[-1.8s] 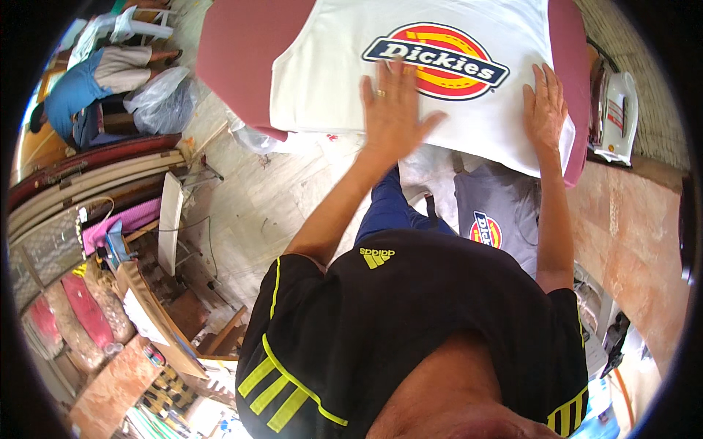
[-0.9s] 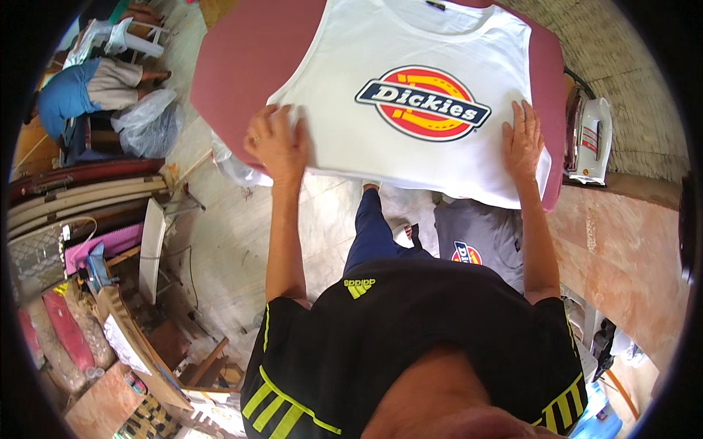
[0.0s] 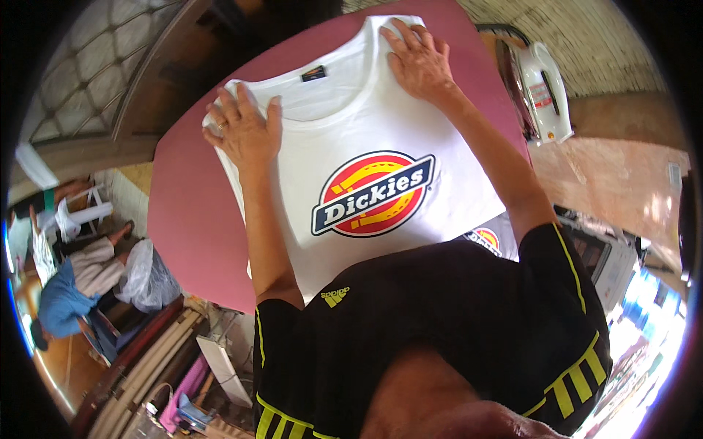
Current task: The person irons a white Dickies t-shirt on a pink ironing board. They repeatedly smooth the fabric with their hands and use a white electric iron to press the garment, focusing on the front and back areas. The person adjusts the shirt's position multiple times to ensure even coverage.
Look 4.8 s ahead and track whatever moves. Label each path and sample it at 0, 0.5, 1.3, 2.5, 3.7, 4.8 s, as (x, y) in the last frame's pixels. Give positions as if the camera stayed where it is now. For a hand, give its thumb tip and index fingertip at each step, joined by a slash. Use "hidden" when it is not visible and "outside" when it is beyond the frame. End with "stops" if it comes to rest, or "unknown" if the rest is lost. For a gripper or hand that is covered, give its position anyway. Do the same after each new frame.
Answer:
white electric iron: (540, 94) (540, 94) (525, 120) (429, 61) (442, 77) (370, 110)
white Dickies sleeveless shirt: (357, 165) (371, 165) (366, 162) (367, 164) (362, 158) (362, 177)
left hand: (276, 99)/(239, 84) (439, 90)/(412, 47) (408, 66)/(407, 41) (360, 17)/(361, 15) (354, 15)/(356, 17) (277, 97)/(246, 82)
right hand: (389, 51)/(385, 30) (481, 42)/(475, 23) (539, 99)/(533, 99) outside (441, 53)/(440, 33) (372, 102)/(368, 83)

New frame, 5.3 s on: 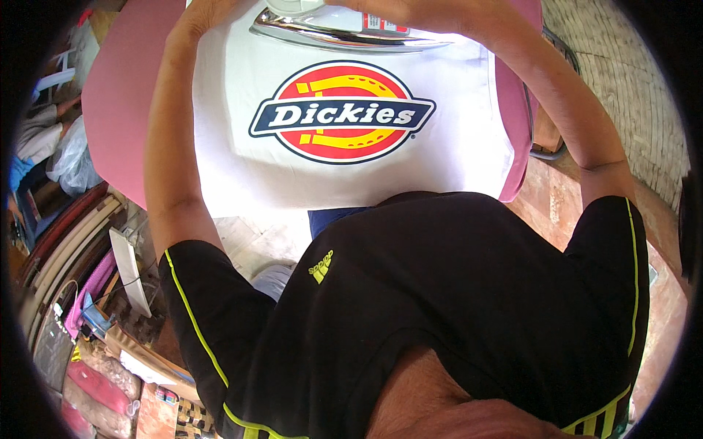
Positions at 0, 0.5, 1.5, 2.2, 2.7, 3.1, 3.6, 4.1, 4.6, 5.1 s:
white electric iron: (346, 22) (314, 7) outside outside outside outside outside outside outside (191, 73)
white Dickies sleeveless shirt: (346, 93) (326, 85) (310, 81) (305, 80) (313, 80) (319, 80) (331, 82) (304, 83) (311, 89) (306, 92)
left hand: outside outside outside outside outside outside outside (150, 54)/(141, 64) (169, 143)/(171, 150) (166, 149)/(162, 150)
right hand: (337, 3)/outside (321, 4)/outside outside outside outside outside outside outside outside (183, 57)/(187, 44)

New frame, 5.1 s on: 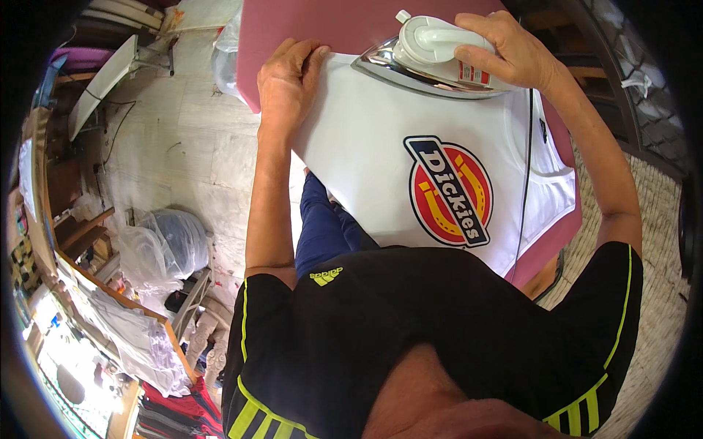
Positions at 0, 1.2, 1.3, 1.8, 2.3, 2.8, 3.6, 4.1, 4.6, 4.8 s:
white electric iron: (434, 60) (273, 122) (272, 124) (366, 89) (571, 175) (520, 150) (514, 117) (507, 68) (499, 66) (505, 68)
left hand: (328, 53)/(322, 48) (162, 157)/(160, 143) (156, 161)/(153, 144) (413, 203)/(413, 180) (482, 282)/(494, 273) (429, 135)/(422, 77) (429, 138)/(429, 83) (427, 127)/(432, 82) (422, 141)/(433, 112) (423, 139)/(436, 109)
right hand: (459, 56)/(455, 47) (261, 129)/(280, 101) (258, 131)/(276, 104) (331, 73)/(349, 61) (588, 164)/(591, 159) (531, 145)/(540, 140) (532, 94)/(535, 97) (541, 22)/(529, 35) (539, 27)/(525, 36) (535, 29)/(527, 42)

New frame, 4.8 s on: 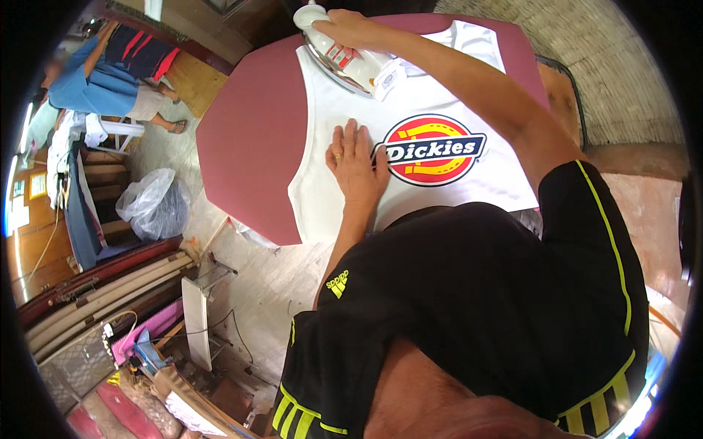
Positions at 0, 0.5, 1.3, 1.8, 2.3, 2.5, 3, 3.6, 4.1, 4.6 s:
white electric iron: (349, 57) (469, 43) (423, 45) (425, 45) (496, 76) (514, 94) (491, 63) (507, 89) (489, 67) (485, 60)
left hand: (381, 150)/(363, 129) (376, 69)/(350, 46) (359, 55)/(336, 38) (359, 58)/(335, 39) (479, 165)/(479, 120) (489, 193)/(499, 152) (489, 206)/(506, 187) (445, 26)/(447, 19) (445, 21)/(445, 19) (446, 20)/(446, 18)
right hand: (315, 22)/(329, 28) (455, 17)/(458, 19) (412, 26)/(415, 17) (412, 22)/(418, 21) (500, 59)/(496, 39) (520, 68)/(516, 66) (490, 22)/(498, 38) (510, 56)/(509, 50) (492, 36)/(492, 31) (482, 28)/(486, 22)

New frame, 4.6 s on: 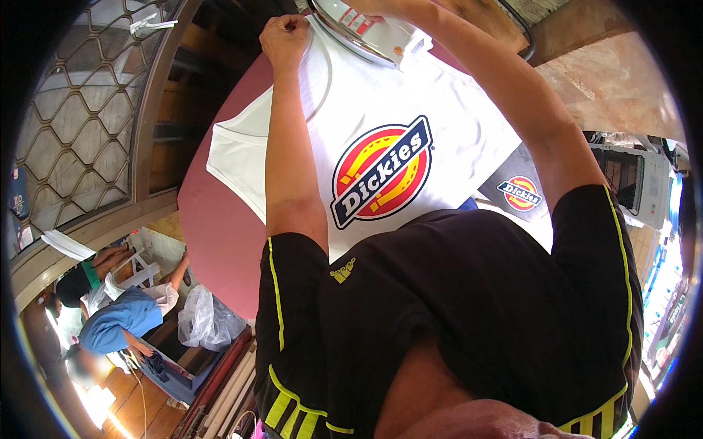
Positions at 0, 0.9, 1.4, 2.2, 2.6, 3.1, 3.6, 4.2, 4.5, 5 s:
white electric iron: (368, 27) (409, 60) (370, 33) (354, 39) (374, 51) (423, 67) (484, 98) (355, 15) (370, 19) (381, 24)
left hand: (301, 21)/(300, 19) (297, 23)/(296, 20) (300, 37)/(296, 30) (343, 92)/(304, 76) (328, 98)/(295, 86) (322, 94)/(289, 82) (320, 94)/(290, 81) (435, 122)/(401, 97) (458, 128)/(427, 97) (444, 137)/(408, 113)
right hand: (337, 1)/outside (388, 34)/(380, 20) (328, 9)/(338, 3) (321, 22)/(319, 18) (333, 32)/(330, 27) (385, 46)/(388, 37) (473, 81)/(469, 68) outside outside (356, 2)/(358, 2)

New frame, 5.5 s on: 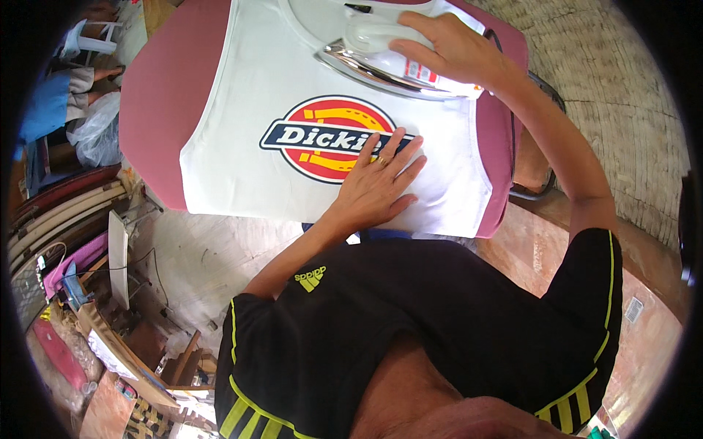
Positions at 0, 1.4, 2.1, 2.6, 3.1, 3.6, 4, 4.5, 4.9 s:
white electric iron: (398, 64) (407, 44) outside (272, 4) (372, 78) (485, 215) (542, 169) (546, 135) (547, 132)
left hand: (414, 197)/(420, 163) (286, 46)/(284, 22) (236, 7)/outside (231, 4)/outside outside (232, 16)/outside (282, 126)/(271, 93) (280, 146)/(258, 118) (284, 147)/(263, 117)
right hand: (396, 47)/(403, 36) (403, 9)/(404, 10) outside outside (355, 21)/(359, 38) (515, 200)/(519, 180) (562, 153)/(556, 146) (570, 120)/(562, 120) (573, 124)/(585, 123)

